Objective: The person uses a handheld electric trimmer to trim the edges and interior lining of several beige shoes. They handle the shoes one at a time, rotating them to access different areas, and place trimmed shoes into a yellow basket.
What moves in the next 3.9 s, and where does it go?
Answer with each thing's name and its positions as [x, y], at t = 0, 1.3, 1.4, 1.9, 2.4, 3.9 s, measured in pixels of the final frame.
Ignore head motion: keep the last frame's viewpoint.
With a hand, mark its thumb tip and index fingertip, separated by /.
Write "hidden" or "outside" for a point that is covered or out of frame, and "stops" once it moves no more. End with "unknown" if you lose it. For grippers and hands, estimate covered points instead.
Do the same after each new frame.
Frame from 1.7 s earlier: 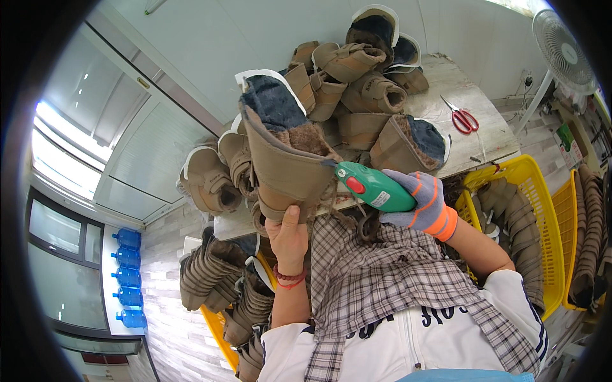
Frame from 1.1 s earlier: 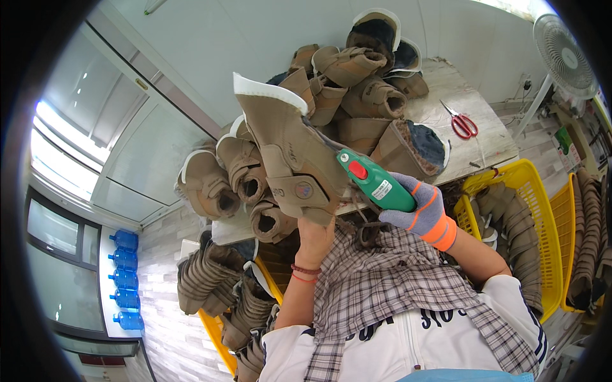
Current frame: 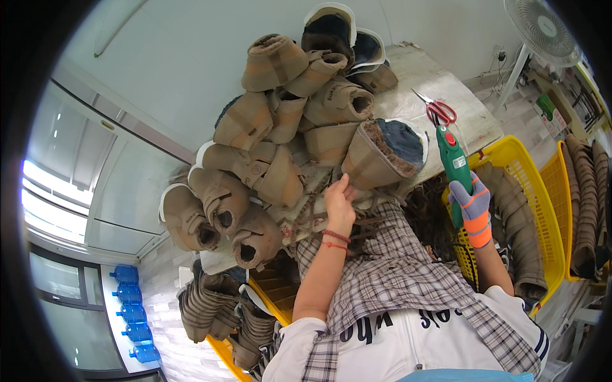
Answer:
green electric trimmer: [454, 162] [400, 213] [398, 212] [383, 212] [363, 205] [407, 137]
beige fur-lined shoe upper: [382, 153] [301, 181] [302, 182] [296, 177] [276, 171] [219, 70]
left hand: [343, 172]/[344, 174] [248, 187]/[261, 175] [251, 186]/[264, 175] [250, 209]/[255, 181] [296, 224]/[289, 206] [219, 96]/[204, 96]
right hand: [451, 184]/[453, 172] [408, 228]/[415, 193] [406, 228]/[413, 192] [393, 235]/[397, 192] [373, 235]/[372, 190] [402, 154]/[413, 143]

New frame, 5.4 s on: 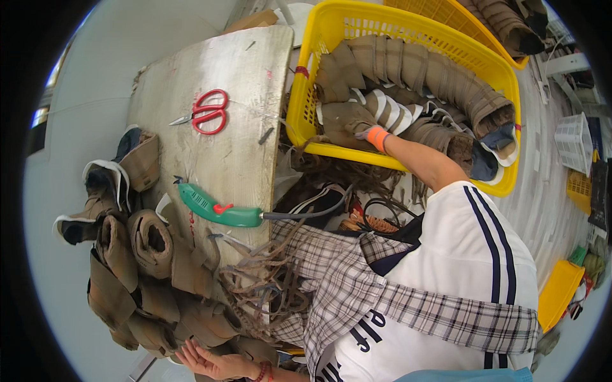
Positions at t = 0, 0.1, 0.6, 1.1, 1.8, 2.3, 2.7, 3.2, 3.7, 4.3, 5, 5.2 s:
green electric trimmer: [218, 209] [218, 209] [218, 209] [218, 209] [218, 209] [211, 186] [224, 168] [235, 310] [246, 324] [248, 335] [237, 354] [231, 358]
beige fur-lined shoe upper: [344, 123] [351, 121] [241, 148] [216, 257] [222, 230] [222, 285] [220, 333] [221, 336] [222, 340] [222, 344] [205, 370] [202, 358]
left hand: [197, 353]/[185, 349] [200, 352]/[188, 346] [259, 258]/[276, 233] [242, 298]/[224, 296] [261, 263]/[258, 256] [237, 314]/[231, 301] [220, 349]/[211, 340] [226, 351]/[218, 343] [227, 351]/[219, 343] [224, 355]/[214, 344] [238, 369]/[217, 365] [239, 352]/[224, 349]
right hand: [357, 121]/[361, 130] [365, 110]/[362, 118] [286, 172]/[261, 181] [248, 239]/[243, 238] [237, 248]/[245, 238] [230, 186]/[228, 166] [229, 171]/[234, 158] [266, 292]/[230, 288] [275, 300]/[236, 302] [276, 307]/[236, 313] [266, 332]/[232, 327] [262, 336]/[228, 329]

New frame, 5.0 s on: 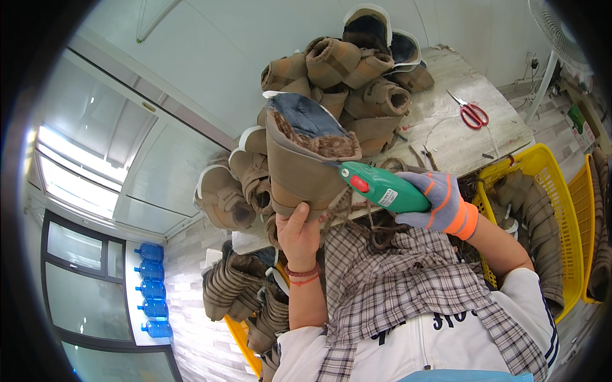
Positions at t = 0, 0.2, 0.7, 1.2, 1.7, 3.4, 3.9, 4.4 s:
green electric trimmer: [384, 188] [380, 182] [386, 167] [426, 148] [432, 132] [466, 134] stops
beige fur-lined shoe upper: [306, 156] [303, 154] [310, 145] [310, 112] [308, 26] [311, 13] stops
stack of nested beige shoe uppers: [519, 191] [519, 191] [519, 191] [519, 191] [519, 191] [519, 191] [520, 201] [517, 207]
bunch of trimmed fabric strips: [368, 222] [368, 222] [368, 222] [368, 222] [368, 222] [429, 226] [423, 221] [421, 213]
left hand: [302, 207]/[290, 178] [318, 204]/[311, 185] [343, 206]/[348, 190] [330, 177]/[326, 159] [289, 31]/[277, 16] [431, 243]/[440, 228] [430, 232]/[437, 221] [431, 228]/[438, 221]
right hand: [399, 219]/[400, 178] [396, 216]/[396, 174] [396, 203]/[400, 169] [430, 167]/[433, 155] [431, 148]/[446, 130] [487, 216]/[488, 207] [536, 218]/[544, 225] [535, 216]/[535, 224]

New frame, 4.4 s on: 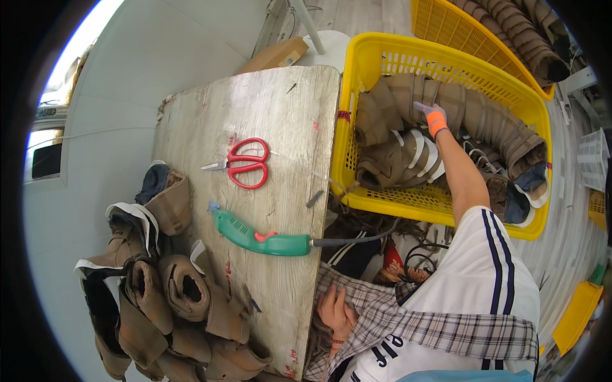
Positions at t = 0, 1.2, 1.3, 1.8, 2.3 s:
stack of nested beige shoe uppers: [390, 105] [402, 145] [400, 141] [318, 187] [283, 298]
bunch of trimmed fabric strips: [323, 320] hidden hidden [349, 359] [349, 359]
left hand: [345, 303]/[343, 289] [381, 223]/[381, 224] [393, 215]/[392, 218] [334, 311]/[300, 287] [295, 377]/[280, 360]
right hand: [415, 102]/[422, 102] [427, 160]/[421, 149] [427, 159]/[422, 148] [372, 304]/[326, 253] [375, 144]/[377, 128]

